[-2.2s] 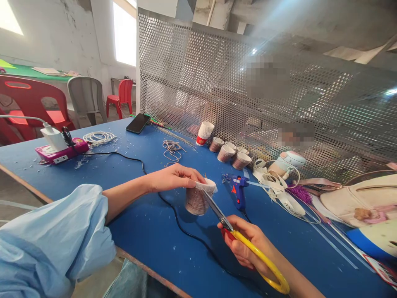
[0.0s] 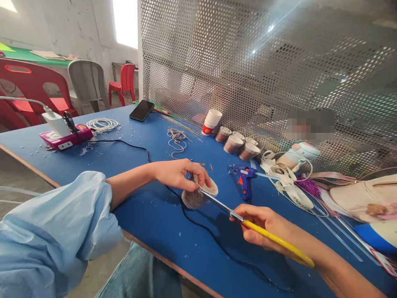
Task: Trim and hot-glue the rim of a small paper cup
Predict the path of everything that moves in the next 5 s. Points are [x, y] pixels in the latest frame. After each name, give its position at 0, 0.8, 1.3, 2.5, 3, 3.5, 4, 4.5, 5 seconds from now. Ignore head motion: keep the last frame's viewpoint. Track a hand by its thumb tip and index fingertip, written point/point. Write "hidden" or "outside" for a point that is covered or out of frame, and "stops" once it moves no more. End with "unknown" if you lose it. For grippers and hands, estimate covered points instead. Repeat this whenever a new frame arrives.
scissors with yellow and red handles: [247, 223] [251, 224] [252, 224] [249, 233] [252, 237] [254, 239] [251, 234] [245, 247] [246, 243]
left hand: [196, 190]/[201, 194] [197, 192]/[200, 197] [198, 193]/[199, 198] [200, 196]/[201, 201] [201, 190]/[201, 199] [199, 189]/[203, 195] [201, 191]/[202, 196] [204, 192]/[206, 192] [199, 187]/[205, 192]
right hand: [239, 233]/[237, 229] [242, 240]/[241, 230] [243, 237]/[240, 229] [235, 243]/[240, 233] [241, 250]/[239, 236] [245, 255]/[241, 241] [240, 248]/[236, 234] [233, 262]/[238, 249] [234, 252]/[230, 239]

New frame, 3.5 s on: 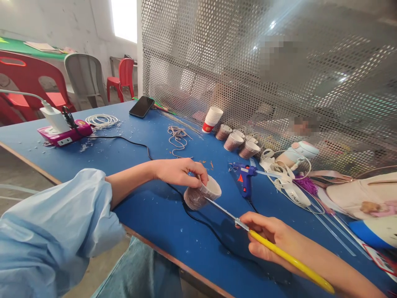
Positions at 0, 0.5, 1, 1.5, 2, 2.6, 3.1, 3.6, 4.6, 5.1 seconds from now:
scissors with yellow and red handles: [254, 234] [252, 230] [245, 242] [246, 238] [245, 235] [243, 232] [244, 231] [245, 230] [249, 230] [246, 228]
right hand: [246, 250]/[240, 236] [241, 243]/[236, 230] [233, 257]/[238, 244] [234, 246]/[231, 235] [235, 238]/[229, 232] [233, 234]/[227, 228] [232, 231]/[229, 230] [232, 232]/[231, 231] [234, 234]/[235, 234] [231, 233]/[236, 234]

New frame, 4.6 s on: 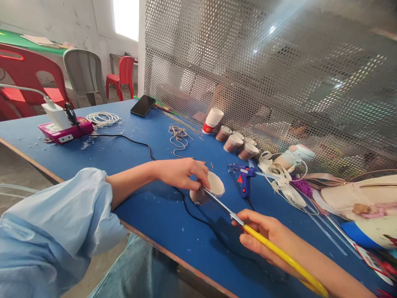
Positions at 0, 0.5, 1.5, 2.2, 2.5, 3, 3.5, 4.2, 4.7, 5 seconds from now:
small twine-wrapped paper cup: [206, 189] [206, 188] [208, 188] [207, 175] [204, 163] [203, 171] [207, 170] [209, 178] stops
scissors with yellow and red handles: [249, 229] [246, 227] [246, 228] [234, 221] [229, 199] [230, 194] [229, 210] [235, 217] [238, 210] [238, 210]
left hand: [198, 186]/[209, 194] [198, 188]/[209, 197] [198, 188]/[209, 199] [201, 170]/[208, 173] [200, 158]/[202, 159] [200, 162]/[201, 163] [198, 164]/[203, 168] [201, 174]/[209, 183] [202, 176]/[207, 185] [202, 176]/[206, 185]
right hand: [235, 233]/[235, 233] [232, 233]/[236, 233] [230, 234]/[240, 234] [225, 224]/[224, 211] [224, 198]/[223, 186] [231, 193]/[226, 186] [221, 213]/[219, 206] [226, 225]/[222, 219] [230, 216]/[225, 216] [229, 216]/[225, 215]

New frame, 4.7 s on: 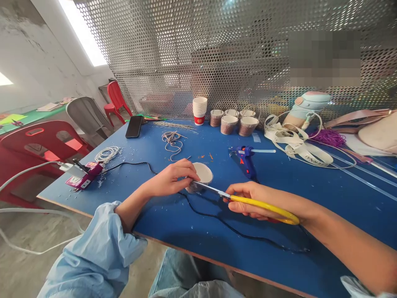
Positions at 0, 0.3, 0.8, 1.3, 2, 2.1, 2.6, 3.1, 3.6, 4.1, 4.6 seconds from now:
scissors with yellow and red handles: [236, 199] [235, 199] [236, 200] [242, 212] [246, 197] [245, 202] [244, 203] [241, 202] stops
left hand: [192, 179]/[200, 184] [192, 178]/[199, 184] [193, 179]/[200, 185] [197, 181]/[199, 181] [194, 175]/[198, 177] stops
right hand: [224, 208]/[228, 206] [224, 209]/[228, 205] [225, 214]/[233, 206] [237, 220]/[236, 211] [233, 204]/[229, 196] [234, 212]/[230, 202] [234, 213]/[231, 203] [232, 213]/[228, 199] [229, 210]/[228, 201] stops

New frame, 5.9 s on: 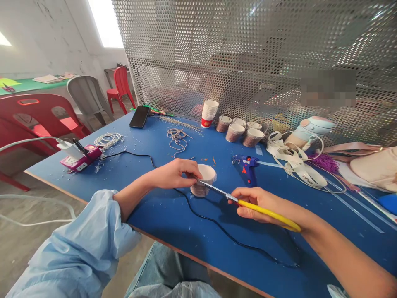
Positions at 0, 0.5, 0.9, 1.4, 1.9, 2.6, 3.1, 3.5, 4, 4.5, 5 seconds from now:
small twine-wrapped paper cup: [203, 180] [203, 182] [203, 181] [202, 180] [202, 181] [202, 181] [202, 181] [203, 180] [205, 179] [205, 177] [203, 170]
scissors with yellow and red handles: [243, 203] [244, 202] [245, 201] [243, 197] [243, 198] [242, 198] [240, 204] [246, 211] [239, 209] [243, 213] [239, 209]
left hand: [196, 181]/[202, 184] [193, 182]/[205, 187] [192, 182]/[205, 189] [192, 183]/[204, 188] [193, 183]/[206, 189] [193, 183]/[206, 190] [193, 183]/[205, 190] [193, 178]/[205, 181] [198, 181]/[206, 179] [199, 176]/[204, 177] [199, 170]/[200, 171]

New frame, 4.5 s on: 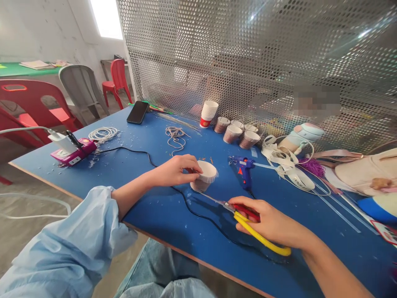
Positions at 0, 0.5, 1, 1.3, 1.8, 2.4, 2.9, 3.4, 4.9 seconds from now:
scissors with yellow and red handles: [239, 213] [235, 209] [235, 207] [235, 206] [236, 206] [237, 205] [237, 204] [237, 203] [237, 198]
left hand: [198, 175]/[203, 177] [198, 169]/[199, 170] [199, 169]/[199, 171] [199, 170]/[199, 172] [200, 171]/[199, 172] [195, 173]/[200, 177] [195, 175]/[200, 179] [194, 176]/[201, 181] [189, 174]/[199, 184]
right hand: [234, 223]/[227, 207] [227, 216]/[223, 203] [226, 214]/[223, 201] [226, 214]/[224, 202] [227, 212]/[223, 204] [230, 211]/[226, 205] [229, 209]/[225, 206] [230, 210]/[226, 206] [230, 207]/[233, 204]

